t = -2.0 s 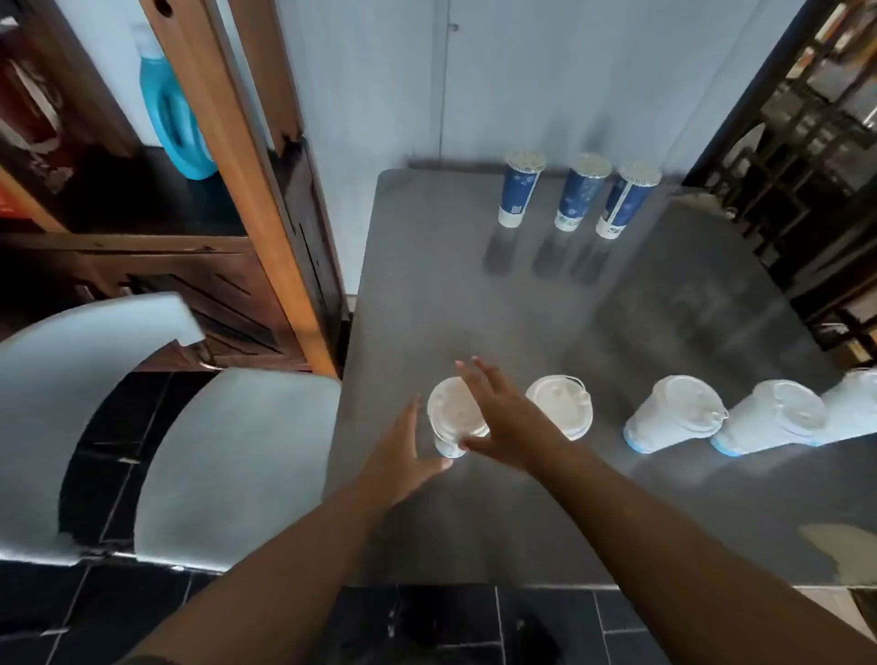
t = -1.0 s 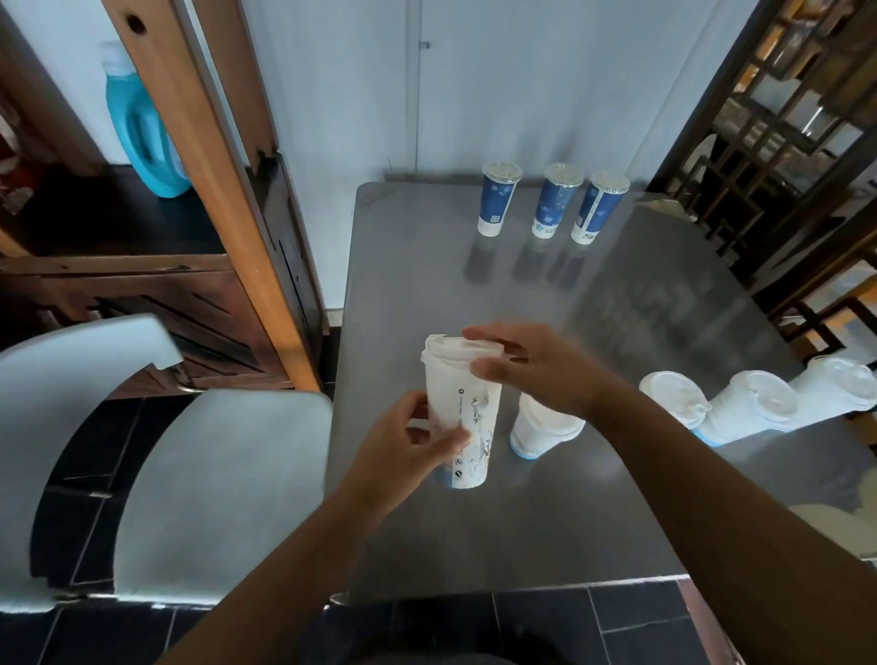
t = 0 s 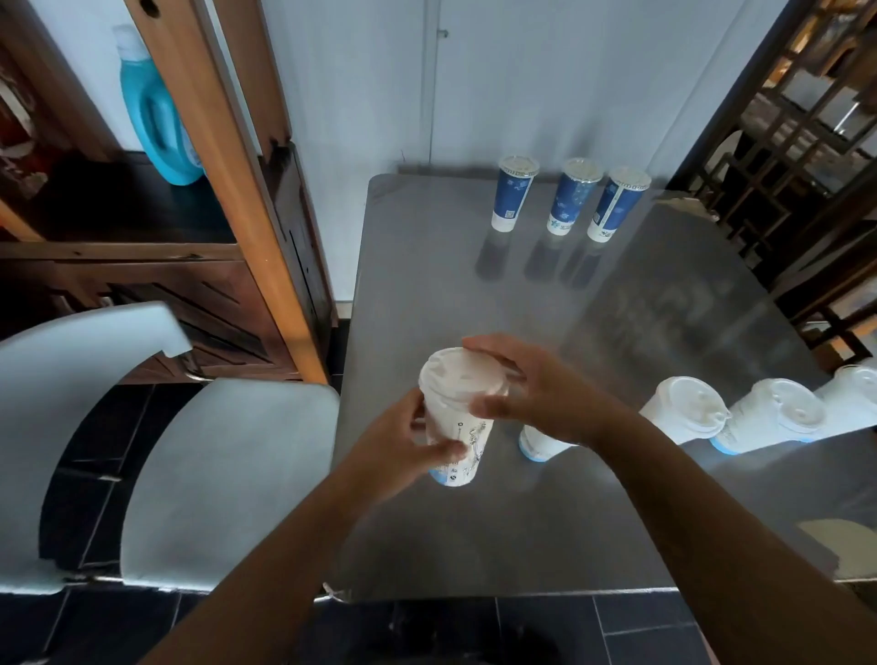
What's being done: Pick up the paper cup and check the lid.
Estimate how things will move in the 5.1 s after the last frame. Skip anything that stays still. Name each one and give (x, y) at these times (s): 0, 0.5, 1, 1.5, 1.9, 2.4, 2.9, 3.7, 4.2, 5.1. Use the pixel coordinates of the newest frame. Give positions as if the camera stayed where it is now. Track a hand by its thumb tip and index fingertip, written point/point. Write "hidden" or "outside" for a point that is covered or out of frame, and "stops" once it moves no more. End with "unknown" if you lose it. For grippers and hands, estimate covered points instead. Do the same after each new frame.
white lidded paper cup: (460, 414) (449, 410) (448, 417) (439, 434) (434, 438) (435, 429) (432, 394) (450, 374) (431, 379) (407, 389)
left hand: (464, 449)/(449, 398) (461, 449)/(441, 397) (455, 458)/(433, 410) (453, 455)/(435, 411) (452, 457)/(435, 418) (454, 450)/(440, 421) (440, 406)/(444, 381) (452, 375)/(458, 340) (392, 333)/(411, 324) (343, 373)/(369, 364)
right hand: (467, 408)/(464, 346) (458, 441)/(453, 350) (449, 443)/(449, 369) (400, 386)/(421, 400) (417, 399)/(425, 417) (404, 380)/(421, 404) (430, 279)/(440, 308) (472, 379)/(461, 358) (450, 394)/(455, 343) (450, 443)/(438, 363)

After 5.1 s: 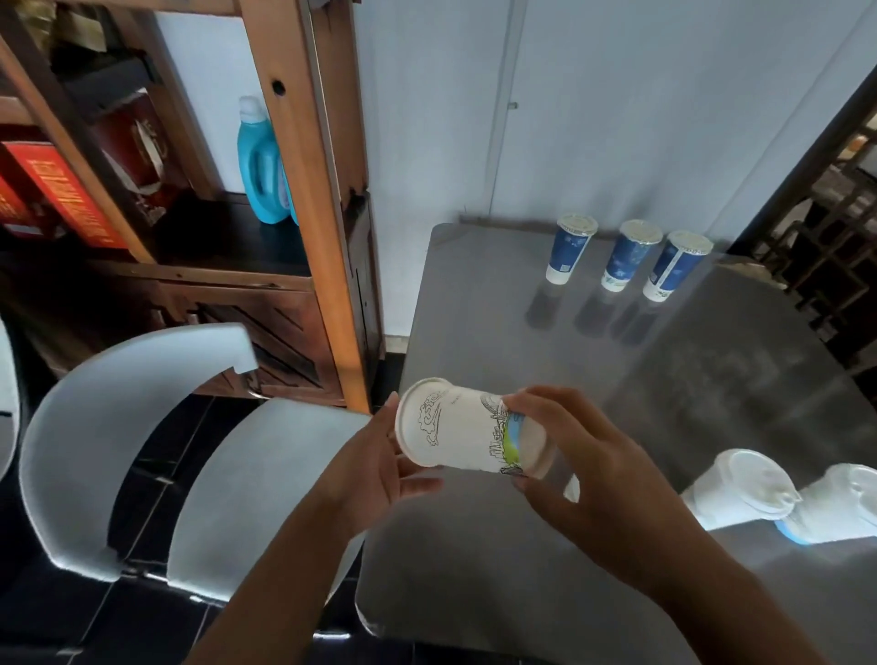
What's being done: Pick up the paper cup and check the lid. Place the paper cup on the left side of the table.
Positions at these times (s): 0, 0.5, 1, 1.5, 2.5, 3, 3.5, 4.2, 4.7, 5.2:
white lidded paper cup: (470, 429) (470, 446) (464, 448) (479, 446) (499, 434) (518, 380) (520, 302) (503, 278) (502, 278) (501, 286)
left hand: (406, 407)/(430, 401) (406, 430)/(418, 410) (413, 422)/(430, 404) (415, 420)/(437, 397) (466, 363)/(486, 366) (518, 377)/(505, 346) (517, 323)/(510, 297) (495, 304)/(490, 276) (494, 311)/(486, 281) (491, 346)/(486, 324)
right hand: (508, 486)/(504, 408) (528, 474)/(524, 426) (495, 514)/(500, 436) (515, 470)/(519, 439) (500, 482)/(500, 453) (525, 402)/(529, 374) (515, 330)/(524, 304) (499, 306)/(508, 278) (498, 310)/(510, 277) (551, 362)/(554, 347)

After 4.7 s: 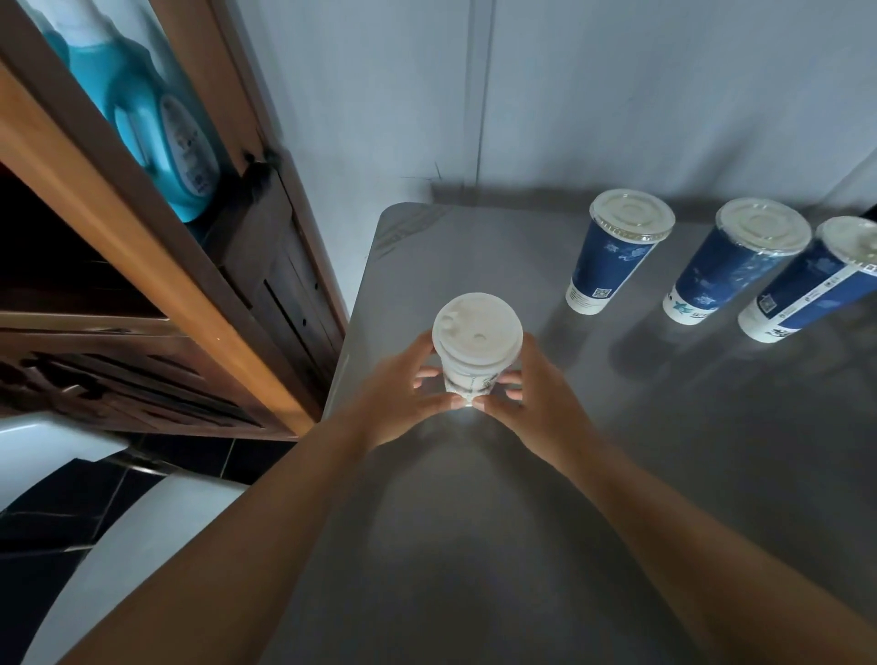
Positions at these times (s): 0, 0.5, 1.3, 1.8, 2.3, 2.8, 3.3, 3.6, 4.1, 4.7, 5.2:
left hand: (465, 401)/(453, 334) (442, 533)/(439, 461) outside outside outside unknown
right hand: (472, 401)/(495, 332) (575, 573)/(583, 512) outside outside outside unknown

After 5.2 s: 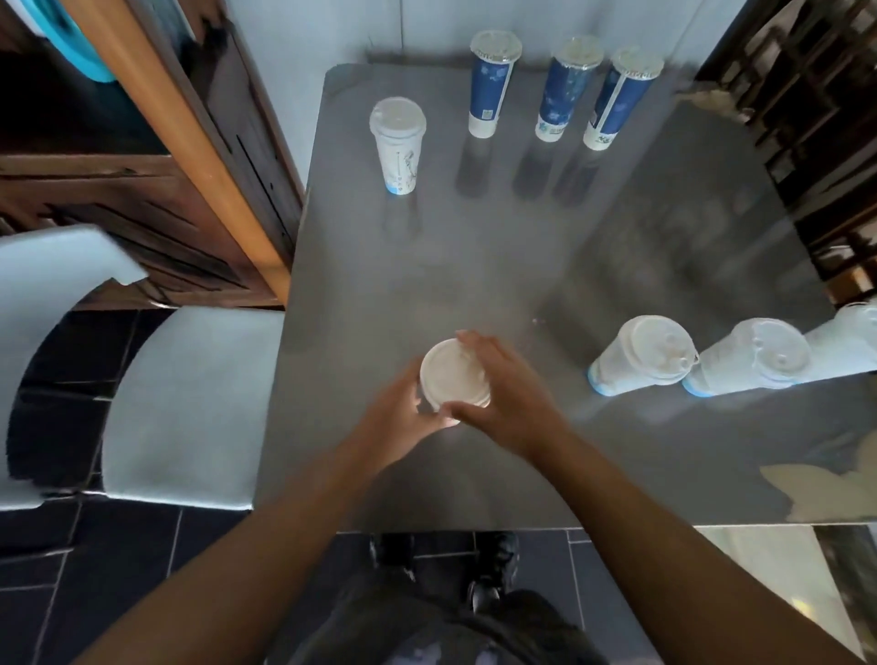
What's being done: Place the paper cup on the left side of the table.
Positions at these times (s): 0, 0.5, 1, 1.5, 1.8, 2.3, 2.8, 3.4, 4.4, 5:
white lidded paper cup: (454, 380) (446, 383) (447, 396) (447, 394) (458, 393) (491, 409) (488, 383) (480, 357) (464, 368) (478, 368)
left hand: (459, 417)/(444, 360) (461, 417)/(441, 373) (455, 415)/(431, 371) (458, 415)/(438, 379) (461, 420)/(449, 370) (482, 398)/(481, 376) (482, 373)/(483, 353) (360, 311)/(403, 324) (373, 323)/(412, 346) (389, 318)/(417, 327)
right hand: (444, 410)/(458, 338) (413, 357)/(436, 323) (416, 349)/(428, 351) (415, 350)/(428, 356) (422, 322)/(440, 345) (475, 287)/(490, 318) (521, 251)/(491, 280) (518, 375)/(540, 347) (507, 409)/(518, 346) (515, 423)/(530, 371)

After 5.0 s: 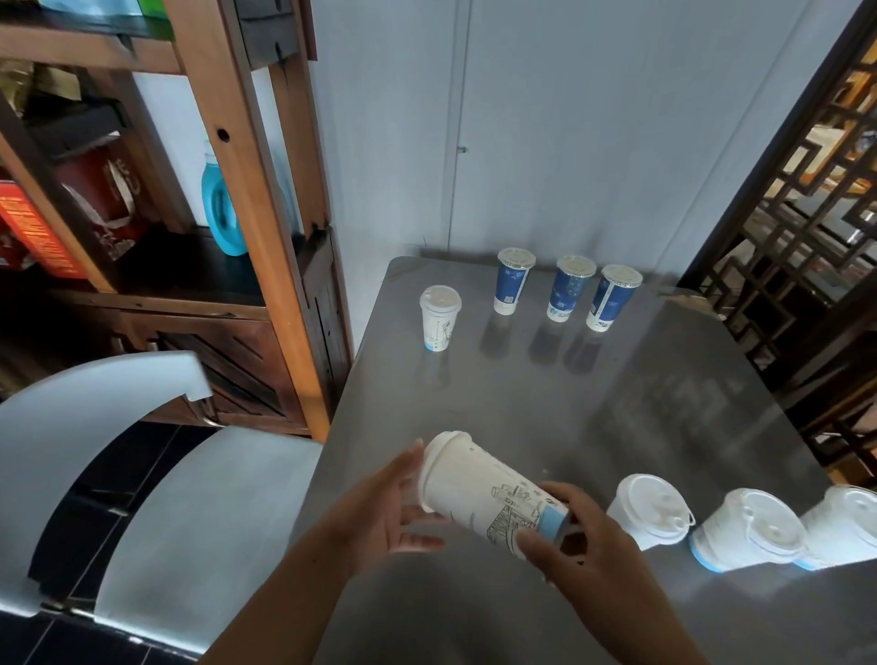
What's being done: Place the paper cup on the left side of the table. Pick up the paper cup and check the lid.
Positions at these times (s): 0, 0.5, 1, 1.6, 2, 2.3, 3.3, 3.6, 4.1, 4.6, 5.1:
white lidded paper cup: (489, 496) (490, 495) (523, 499) (579, 440) (539, 348) (519, 322) (513, 320) stops
left hand: (423, 446)/(442, 458) (444, 430)/(463, 427) (516, 410)/(520, 400) (577, 432)/(564, 414) (532, 367)/(528, 344) (516, 343)/(510, 322) (507, 340)/(500, 314) (501, 359)/(484, 329) (535, 416)/(525, 394) (604, 481)/(587, 446) (630, 561)/(602, 498)
right hand: (517, 542)/(531, 501) (515, 559)/(520, 517) (507, 581)/(507, 525) (584, 459)/(581, 433) (543, 366)/(542, 348) (521, 341)/(525, 324) (514, 346)/(520, 317) (522, 359)/(533, 333) (606, 417)/(604, 402) (693, 474)/(681, 443) (660, 548)/(647, 466)

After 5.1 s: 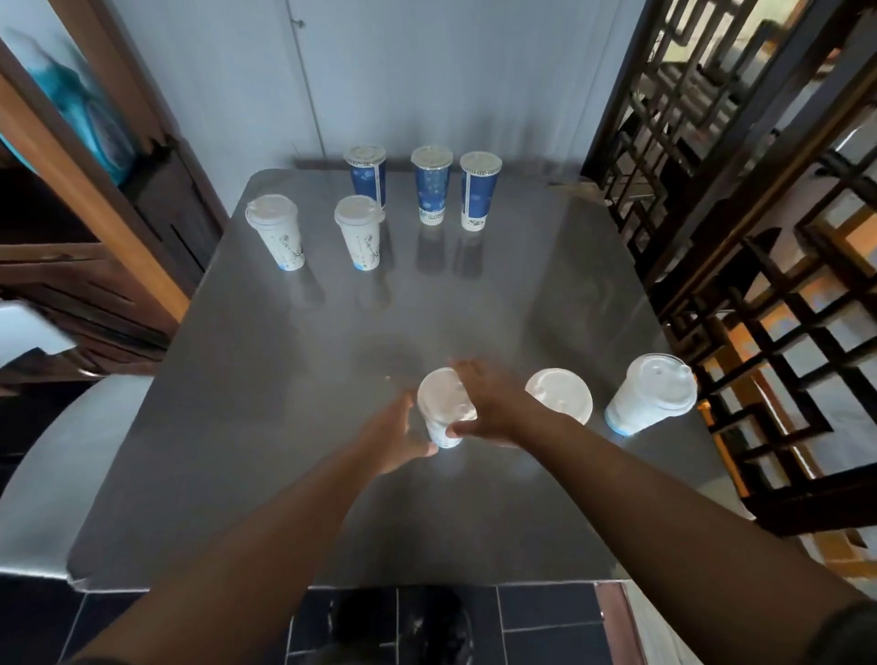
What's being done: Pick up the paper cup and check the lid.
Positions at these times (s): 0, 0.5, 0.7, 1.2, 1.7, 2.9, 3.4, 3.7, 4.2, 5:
white lidded paper cup: (445, 406) (441, 410) (411, 415) (291, 390) (282, 371) (324, 413) (316, 428) (326, 434) (320, 431) (313, 431)
left hand: (433, 450)/(420, 396) (445, 443)/(436, 402) (408, 442)/(406, 403) (264, 385)/(275, 365) (245, 355)/(263, 352) (310, 447)/(306, 394) (313, 449)/(310, 409) (316, 459)/(309, 414) (313, 452)/(305, 409) (274, 414)/(287, 410)
right hand: (448, 434)/(451, 359) (439, 429)/(443, 360) (400, 408)/(414, 351) (264, 328)/(290, 314) (243, 292)/(272, 322) (296, 433)/(320, 371) (255, 394)/(295, 365) (275, 385)/(297, 373) (276, 389)/(295, 379) (267, 330)/(297, 358)

